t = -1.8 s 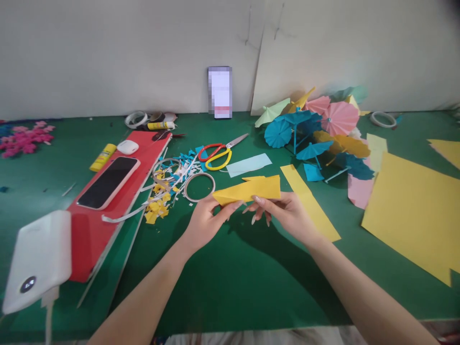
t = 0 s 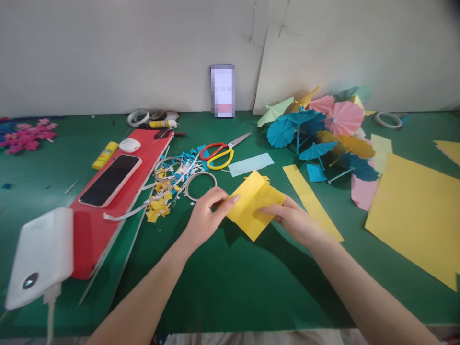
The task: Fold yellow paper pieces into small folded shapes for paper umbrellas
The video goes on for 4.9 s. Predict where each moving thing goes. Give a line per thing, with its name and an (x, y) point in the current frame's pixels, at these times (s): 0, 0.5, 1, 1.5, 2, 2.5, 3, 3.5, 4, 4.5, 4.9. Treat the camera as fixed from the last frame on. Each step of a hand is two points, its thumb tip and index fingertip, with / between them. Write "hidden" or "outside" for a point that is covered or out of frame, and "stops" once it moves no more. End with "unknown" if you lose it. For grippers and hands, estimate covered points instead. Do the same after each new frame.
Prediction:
small creased yellow paper square: (254, 206) (249, 211) (248, 210) (245, 218) (242, 221) (237, 229) (235, 221) (236, 221) (237, 221) (240, 229) (249, 242)
left hand: (237, 198)/(226, 212) (238, 205)/(236, 210) (231, 204)/(239, 199) (227, 193)/(233, 194) (243, 214)/(240, 215) (246, 214)/(244, 215) (239, 204)/(237, 210) (239, 205)/(236, 212) (242, 207)/(235, 212) (243, 212)/(236, 216) (252, 226)/(240, 225)
right hand: (258, 207)/(251, 197) (255, 214)/(245, 197) (262, 207)/(251, 196) (276, 212)/(247, 215) (271, 214)/(258, 208) (248, 220)/(239, 198) (246, 219)/(243, 218) (248, 218)/(248, 222) (247, 212)/(252, 223) (249, 215)/(260, 225) (258, 230)/(265, 230)

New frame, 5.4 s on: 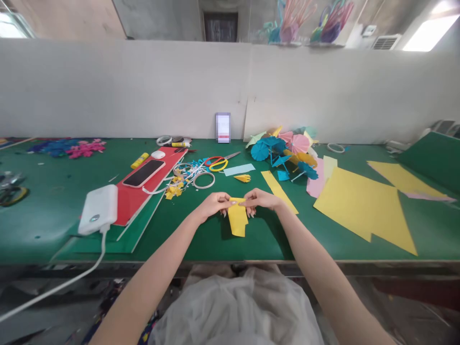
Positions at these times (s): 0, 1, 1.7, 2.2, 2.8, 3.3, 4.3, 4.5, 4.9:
small creased yellow paper square: (238, 217) outside outside outside hidden hidden outside outside outside
left hand: (237, 204)/(233, 205) outside outside outside outside outside (257, 310)/(239, 343) (265, 317)/(253, 343) (263, 315)/(254, 340)
right hand: (240, 207)/(246, 211) outside outside outside outside outside (283, 325)/(276, 334) (285, 315)/(277, 322) (285, 306)/(279, 322)

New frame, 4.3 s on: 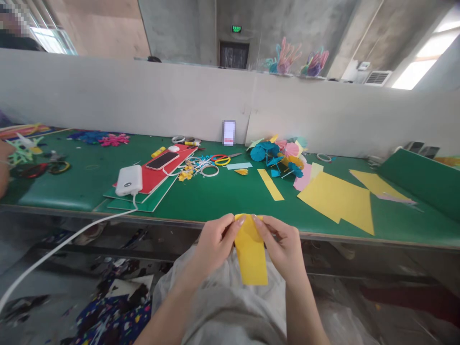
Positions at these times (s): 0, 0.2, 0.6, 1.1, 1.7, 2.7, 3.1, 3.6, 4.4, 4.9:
small creased yellow paper square: (251, 249) (252, 244) (250, 241) (249, 238) (250, 232) (256, 220) (249, 214) (260, 251) (260, 255) (261, 258)
left hand: (242, 220)/(230, 239) (246, 223)/(238, 241) (245, 226)/(239, 244) (247, 229)/(234, 246) (245, 223)/(233, 244) (251, 232)/(240, 253) (241, 220)/(231, 243) (244, 229)/(239, 229) (244, 227)/(241, 245) (244, 227)/(240, 245)
right hand: (255, 220)/(252, 235) (256, 217)/(253, 230) (257, 212)/(254, 227) (258, 208)/(255, 222) (260, 210)/(253, 213) (267, 201)/(261, 209) (273, 212)/(271, 189) (262, 229)/(256, 226) (260, 227)/(255, 231) (259, 226)/(255, 229)

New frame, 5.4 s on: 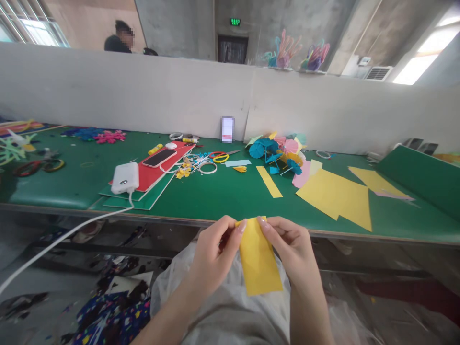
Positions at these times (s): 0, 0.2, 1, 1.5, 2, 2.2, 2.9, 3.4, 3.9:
small creased yellow paper square: (259, 256) (259, 255) (258, 258) (253, 262) (258, 258) (256, 257) (269, 266) (269, 266) (264, 256)
left hand: (243, 226)/(234, 245) (243, 226)/(232, 246) (255, 241)/(246, 247) (251, 229)/(241, 242) (255, 239)/(241, 241) (250, 229)/(242, 239) (251, 231)/(251, 253) (241, 217)/(250, 243) (240, 220)/(235, 242)

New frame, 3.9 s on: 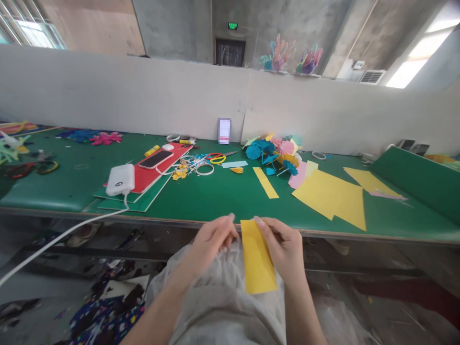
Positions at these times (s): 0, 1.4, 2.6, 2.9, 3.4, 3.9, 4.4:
small creased yellow paper square: (258, 256) (244, 234) (237, 213) (238, 214) (239, 215) stops
left hand: (234, 220)/(229, 243) (238, 230)/(229, 244) (231, 210)/(235, 209) (231, 210)/(232, 215) (231, 212)/(232, 215) (231, 212)/(232, 217) (235, 217)/(228, 231)
right hand: (259, 221)/(252, 227) (247, 204)/(242, 212) (249, 216)/(244, 234) (238, 231)/(242, 248) (236, 235)/(244, 249) (240, 234)/(246, 254) (241, 234)/(247, 249)

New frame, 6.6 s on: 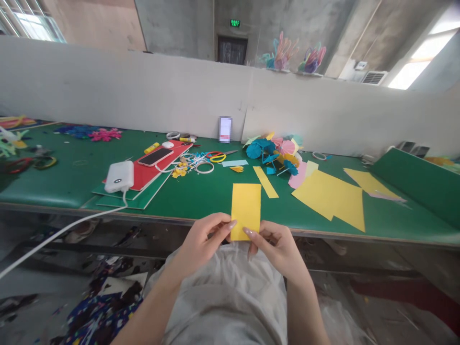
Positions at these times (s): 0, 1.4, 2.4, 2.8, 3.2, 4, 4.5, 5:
small creased yellow paper square: (246, 213) (270, 213) (254, 228) (245, 221) (234, 235) (224, 250) (218, 236) (232, 230)
left hand: (234, 224)/(233, 233) (234, 249)/(244, 251) (227, 212)/(229, 217) (227, 209)/(227, 217) (227, 212)/(227, 220) (235, 223)/(237, 233) (228, 209)/(227, 218) (236, 201)/(241, 198)
right hand: (247, 232)/(249, 247) (256, 202)/(253, 205) (252, 219)/(251, 215) (253, 219)/(249, 215) (247, 227)/(241, 221) (237, 257)/(234, 257) (245, 285)/(239, 288) (232, 241)/(236, 251)

